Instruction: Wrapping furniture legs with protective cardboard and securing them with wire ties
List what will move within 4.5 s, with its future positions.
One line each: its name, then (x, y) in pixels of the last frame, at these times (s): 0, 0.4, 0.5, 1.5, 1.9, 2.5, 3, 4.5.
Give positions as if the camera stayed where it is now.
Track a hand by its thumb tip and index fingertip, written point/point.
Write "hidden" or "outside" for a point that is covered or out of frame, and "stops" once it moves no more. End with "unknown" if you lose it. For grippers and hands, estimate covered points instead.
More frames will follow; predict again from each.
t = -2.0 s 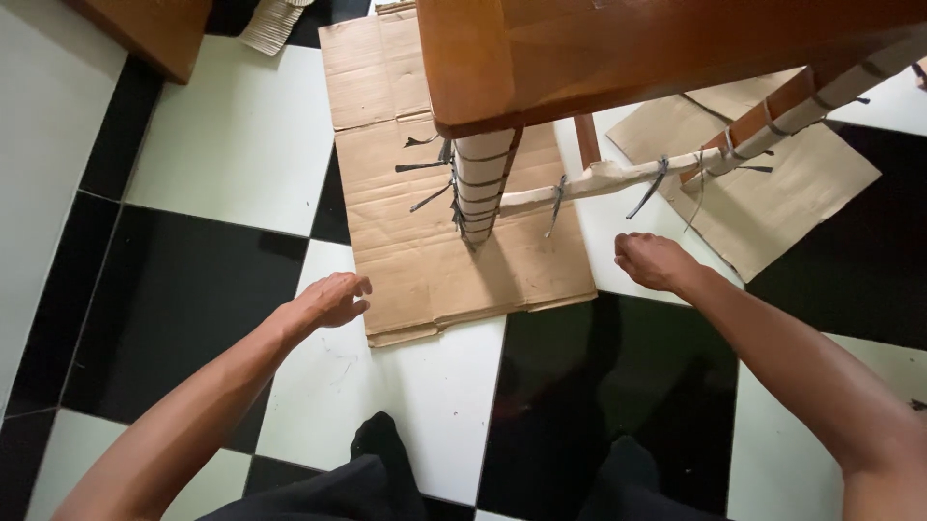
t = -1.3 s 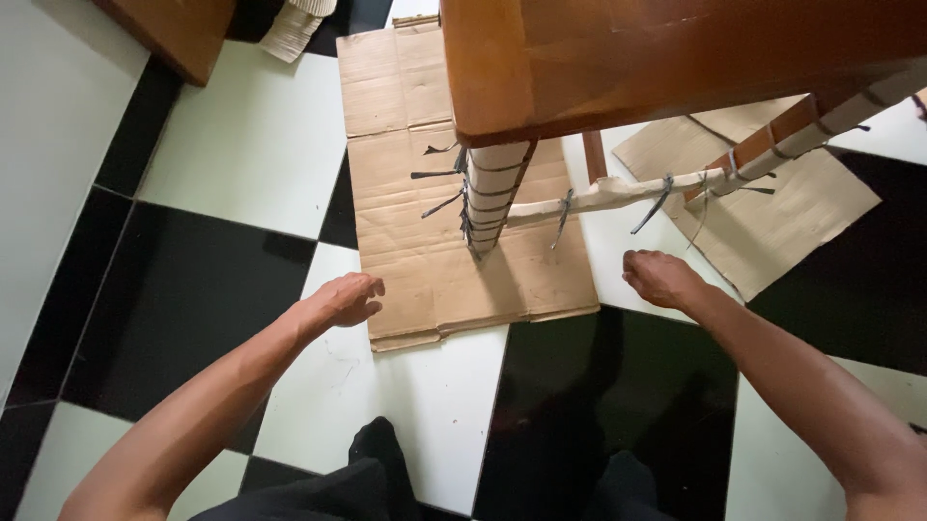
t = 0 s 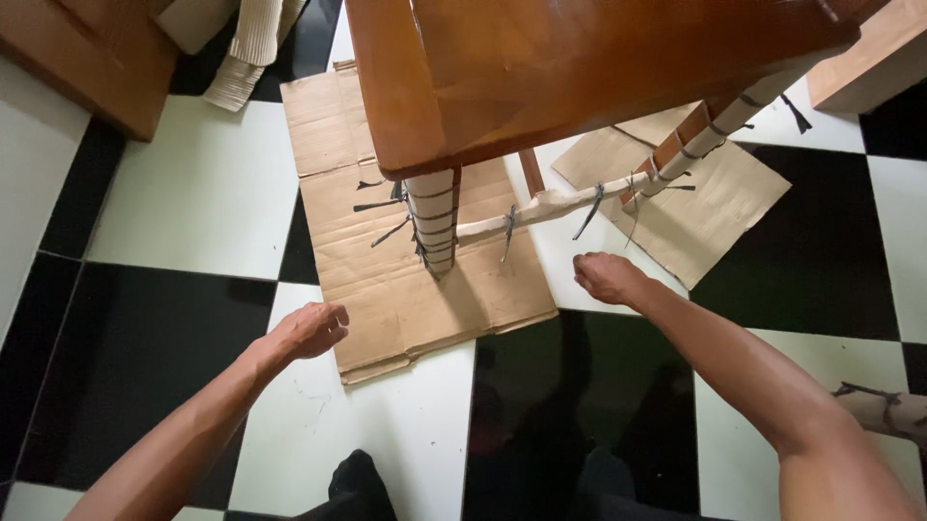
left hand: (342, 333)/(346, 326) (341, 334)/(345, 327) (341, 333)/(345, 327) (345, 328)/(348, 321) (307, 281)/(308, 280) (390, 22)/outside outside outside
right hand: (580, 278)/(584, 275) (580, 279)/(583, 276) (579, 279)/(584, 277) (581, 282)/(585, 283) (565, 255)/(570, 259) (491, 271)/(499, 273) outside outside

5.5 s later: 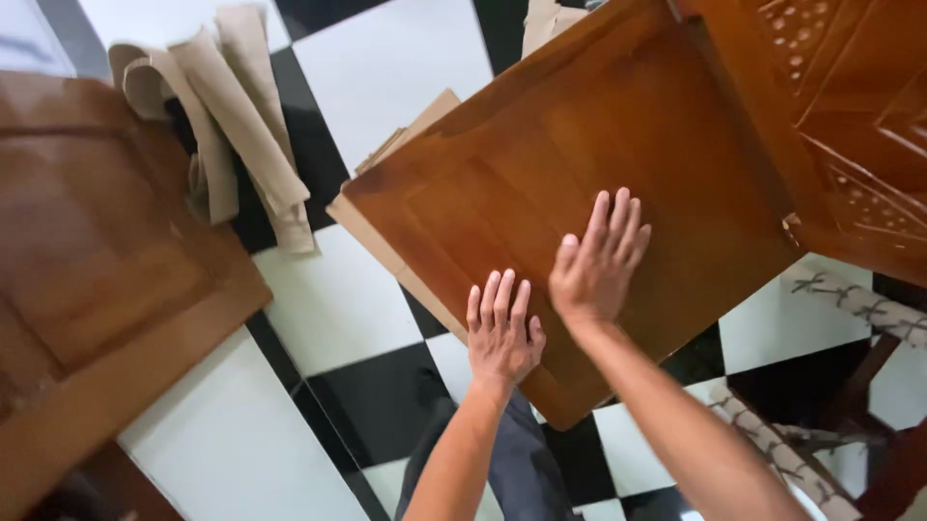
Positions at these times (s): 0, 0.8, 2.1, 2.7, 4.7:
large corrugated cardboard sheet: hidden outside outside outside (487, 208)
left hand: (534, 320)/(527, 278) (469, 182)/(470, 114) outside outside (324, 250)/(345, 234)
right hand: (568, 239)/(602, 194) (534, 202)/(599, 181) (521, 190)/(550, 180) (521, 202)/(539, 196) (474, 372)/(488, 371)

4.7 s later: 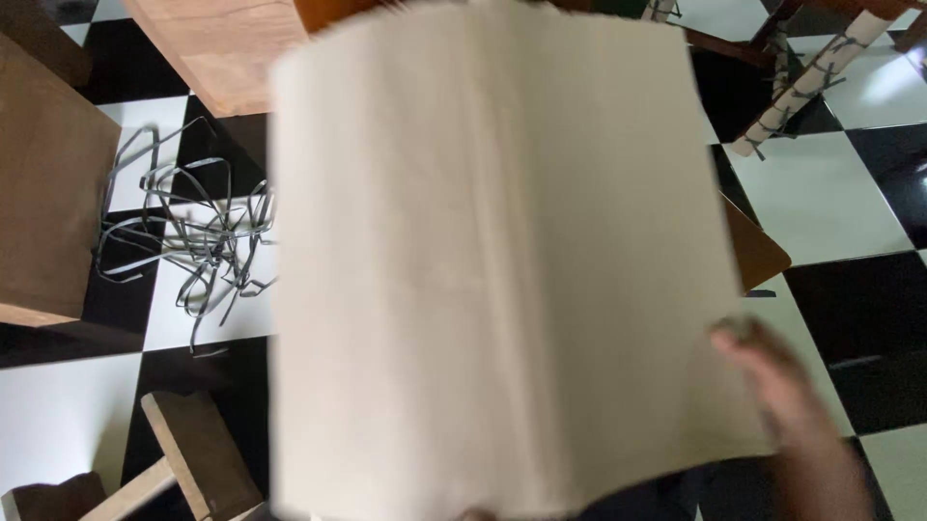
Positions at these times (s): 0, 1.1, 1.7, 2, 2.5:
large corrugated cardboard sheet: (500, 260) (600, 241) (566, 245) (569, 259) (576, 255)
left hand: outside/(515, 486) (424, 375)/(432, 366) (422, 381)/(418, 345) (413, 397)/(390, 387) (428, 414)/(404, 371)
right hand: (720, 352)/(719, 339) (759, 239)/(790, 206) (725, 225)/(743, 201) (739, 213)/(744, 206) (752, 210)/(765, 244)

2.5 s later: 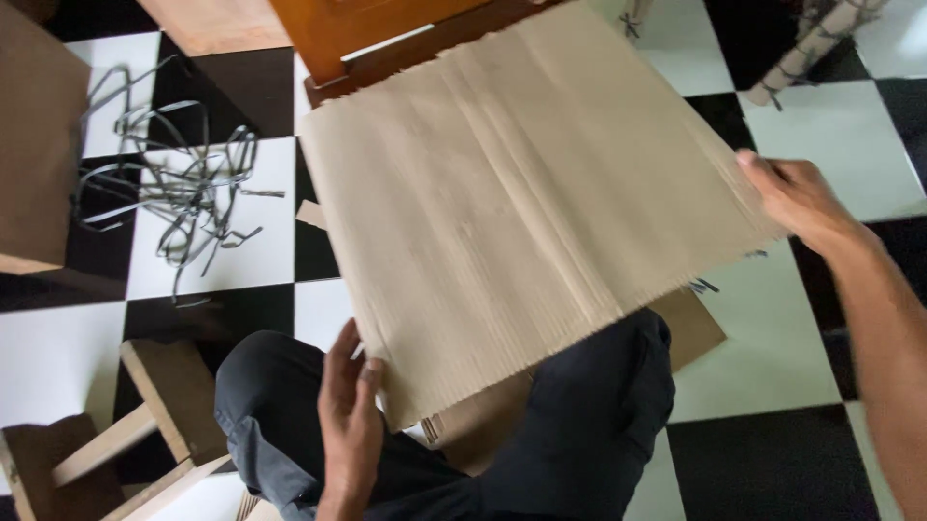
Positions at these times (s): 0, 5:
large corrugated cardboard sheet: (529, 203) (561, 210)
left hand: (375, 367)/(354, 323) (59, 254)/(56, 239)
right hand: (743, 161)/(755, 199) (458, 210)/(446, 169)

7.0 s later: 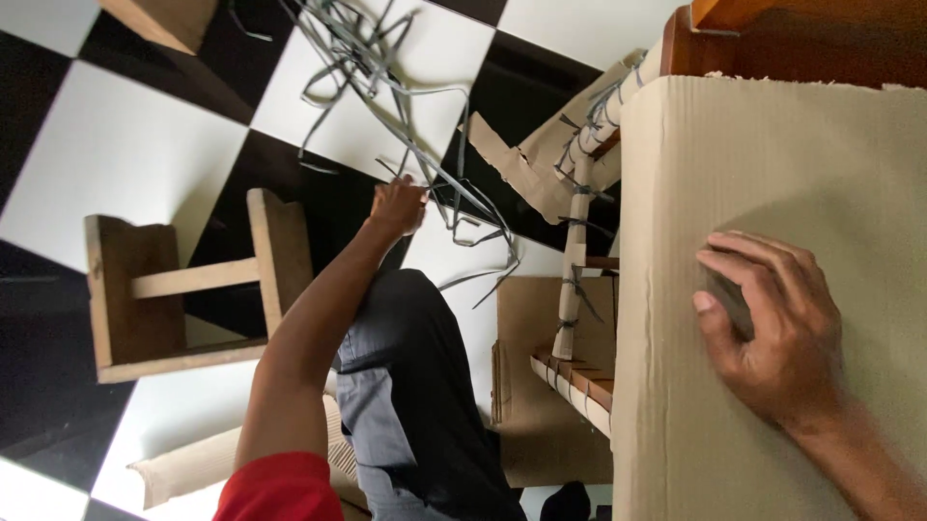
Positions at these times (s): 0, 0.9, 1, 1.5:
grey plastic tie strip: (420, 217) (414, 200) (417, 201) (646, 241)
left hand: (416, 211)/(421, 201) (461, 202)/(465, 197) (452, 199)/(452, 184) (606, 272)/(621, 247)
right hand: (705, 292)/(708, 258) (698, 291)/(701, 250) (696, 292)/(698, 256) (701, 313)/(695, 275)

